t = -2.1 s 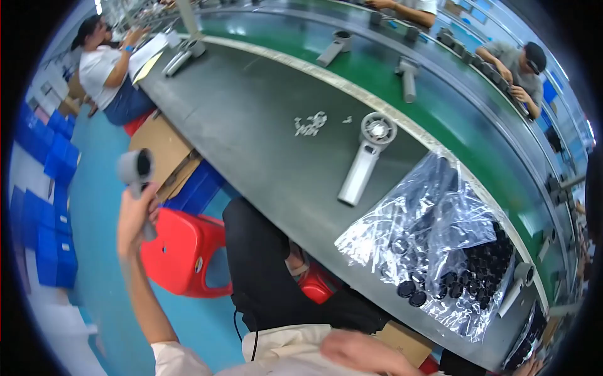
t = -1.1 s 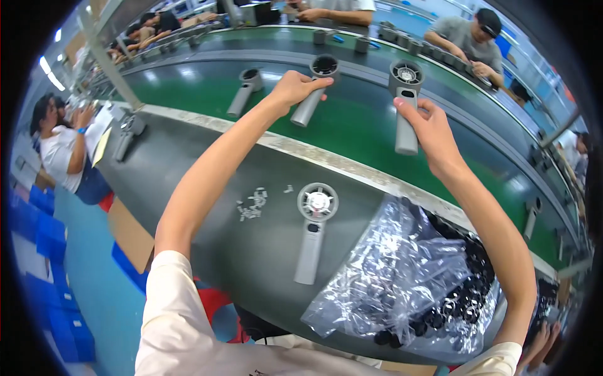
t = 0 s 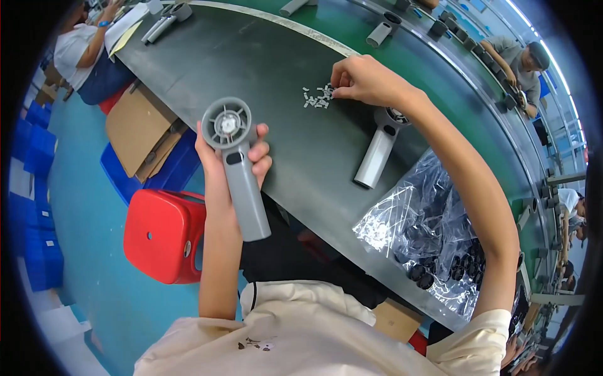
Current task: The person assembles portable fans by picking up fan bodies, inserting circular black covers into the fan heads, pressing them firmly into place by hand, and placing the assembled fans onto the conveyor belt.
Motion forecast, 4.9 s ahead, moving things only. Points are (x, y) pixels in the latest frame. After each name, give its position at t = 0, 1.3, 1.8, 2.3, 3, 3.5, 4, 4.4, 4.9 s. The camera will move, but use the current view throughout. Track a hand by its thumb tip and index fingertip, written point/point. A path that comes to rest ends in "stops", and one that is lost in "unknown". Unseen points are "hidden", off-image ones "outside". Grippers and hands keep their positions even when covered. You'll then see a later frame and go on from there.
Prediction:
gray handheld fan: (236, 162) (396, 219) (351, 213) (338, 206) (319, 191) (298, 192) (394, 240) (422, 263) (417, 260)
round black cover: hidden hidden hidden hidden hidden hidden hidden (441, 273) (442, 288)
small gray plastic clip: (332, 92) (440, 198) (360, 191) (357, 189) hidden hidden hidden hidden hidden
left hand: (197, 118)/(242, 112) (372, 148)/(395, 143) (336, 144)/(354, 132) (306, 138)/(346, 131) (300, 142)/(326, 133) (268, 138)/(306, 127) (378, 175)/(407, 174) (417, 202)/(435, 204) (412, 202)/(430, 205)
right hand: (337, 91)/(339, 84) (446, 211)/(449, 198) (379, 202)/(375, 187) (375, 197)/(373, 182) (362, 139)/(382, 132) (488, 110)/(495, 121) (450, 282)/(459, 267) (432, 282)/(446, 268) (433, 296)/(448, 294)

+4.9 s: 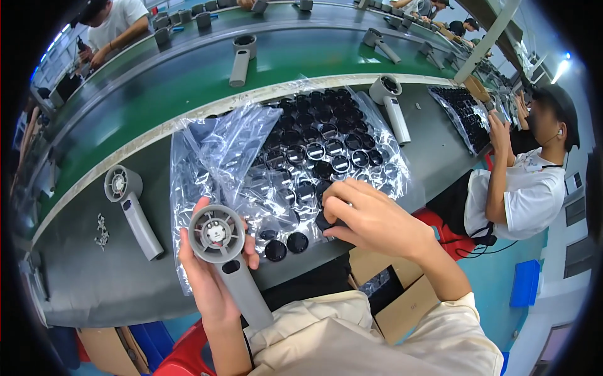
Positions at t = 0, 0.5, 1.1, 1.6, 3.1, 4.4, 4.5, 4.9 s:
gray handheld fan: (231, 263) (258, 260) (216, 275) (219, 274) (219, 239) (234, 253) (233, 249) (263, 250)
round black cover: (326, 219) (338, 209) (271, 235) (268, 238) (221, 244) (241, 272) (241, 264) (283, 264)
left hand: (179, 231)/(208, 199) (185, 230)/(231, 202) (193, 282)/(192, 215) (201, 277)/(191, 213) (218, 259)/(165, 212) (233, 295)/(211, 224) (234, 283)/(212, 219) (245, 323)/(175, 224)
right hand: (332, 232)/(338, 217) (344, 229)/(336, 179) (291, 273)/(264, 210) (285, 273)/(258, 215) (231, 266)/(229, 191) (229, 308)/(236, 198) (240, 301)/(238, 197) (280, 310)/(276, 165)

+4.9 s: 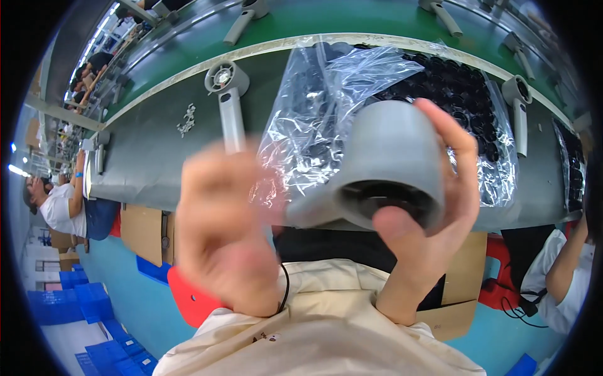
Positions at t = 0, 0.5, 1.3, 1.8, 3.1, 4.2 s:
gray handheld fan: (372, 179) (317, 156) (331, 162) (363, 157) (309, 159) (335, 191)
round black cover: (386, 204) (381, 200) (359, 205) (373, 193) (301, 168) (361, 157)
left hand: (320, 246)/(284, 108) (345, 209)/(287, 84) (322, 221)/(315, 160) (249, 231)/(245, 118) (175, 216)/(199, 141) (191, 286)/(233, 139)
right hand: (362, 253)/(412, 102) (359, 212)/(400, 87) (336, 259)/(428, 85) (361, 212)/(353, 97) (250, 233)/(289, 135) (253, 258)/(289, 130)

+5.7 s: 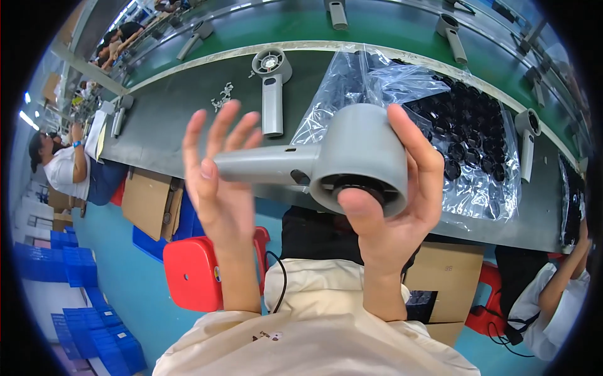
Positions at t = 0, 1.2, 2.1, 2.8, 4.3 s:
gray handheld fan: (325, 164) (196, 32) stops
gray handheld fan: (336, 12) (268, 14) (157, 47) (167, 152) (247, 124)
round black cover: (358, 195) (311, 3) (311, 3) (311, 3) hidden
small gray plastic clip: hidden hidden (242, 72) (258, 77) (251, 104)
left hand: (208, 170)/(207, 107) (269, 15)/(255, 20) (163, 35)/(187, 29) (183, 178)/(190, 166) (275, 164)/(247, 152)
right hand: (334, 200)/(395, 110) (485, 148)/(454, 158) (267, 53)/(257, 48) (260, 75)/(257, 72) (266, 101)/(254, 91)

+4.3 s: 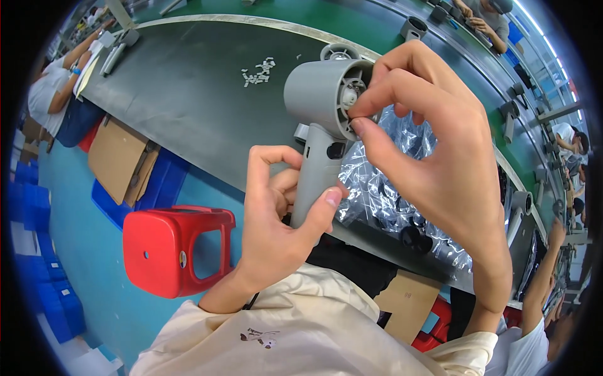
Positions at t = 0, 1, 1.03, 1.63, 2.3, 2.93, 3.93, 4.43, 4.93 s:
gray handheld fan: (325, 136) (408, 160) (410, 163) (429, 186) (432, 196) (432, 200) (423, 200) (482, 213) (461, 205)
round black cover: hidden (454, 225) (452, 223) (498, 218) (479, 197) (480, 196) (460, 184) (481, 220) (456, 216)
left hand: (334, 192)/(299, 163) (391, 160)/(401, 165) (393, 163)/(404, 167) (425, 208)/(421, 168) (441, 242)/(401, 152) (435, 250)/(402, 152) (420, 237)/(403, 158) (485, 230)/(468, 142) (453, 221)/(454, 164)
right hand: (371, 126)/(370, 111) (450, 224)/(459, 213) (448, 224)/(457, 214) (491, 229)/(504, 223) (474, 222)/(498, 183) (472, 219)/(498, 181) (467, 192)/(485, 158) (486, 236)/(490, 180) (460, 233)/(484, 186)

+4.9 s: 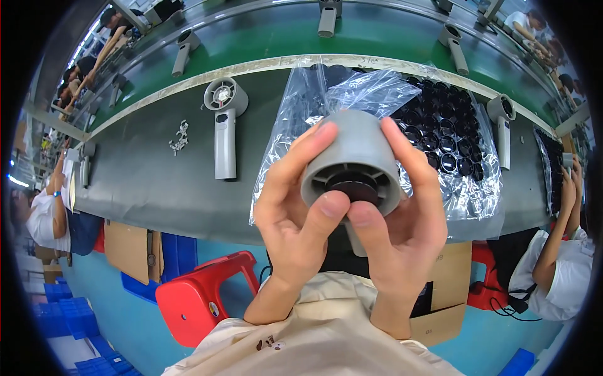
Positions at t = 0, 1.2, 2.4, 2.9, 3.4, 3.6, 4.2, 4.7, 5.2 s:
gray handheld fan: (352, 174) (347, 269) (335, 198) (329, 183) (365, 215) (363, 205) (309, 211) (154, 264) (158, 273)
round black cover: (351, 190) hidden (410, 228) (357, 219) (363, 253) (375, 238) (322, 247) (156, 249) hidden
left hand: (341, 200)/(325, 134) (341, 306)/(360, 270) (412, 234)/(344, 121) (325, 240)/(322, 122) (348, 263)/(327, 167) (367, 266)/(337, 156) (325, 260)/(273, 186) (172, 269)/(166, 269) (176, 275)/(169, 277)
right hand: (356, 209)/(391, 130) (334, 298)/(365, 228) (442, 237)/(426, 139) (343, 237)/(414, 129) (362, 271)/(403, 137) (410, 253)/(389, 125) (347, 274)/(344, 152) (260, 304)/(237, 264) (301, 272)/(292, 264)

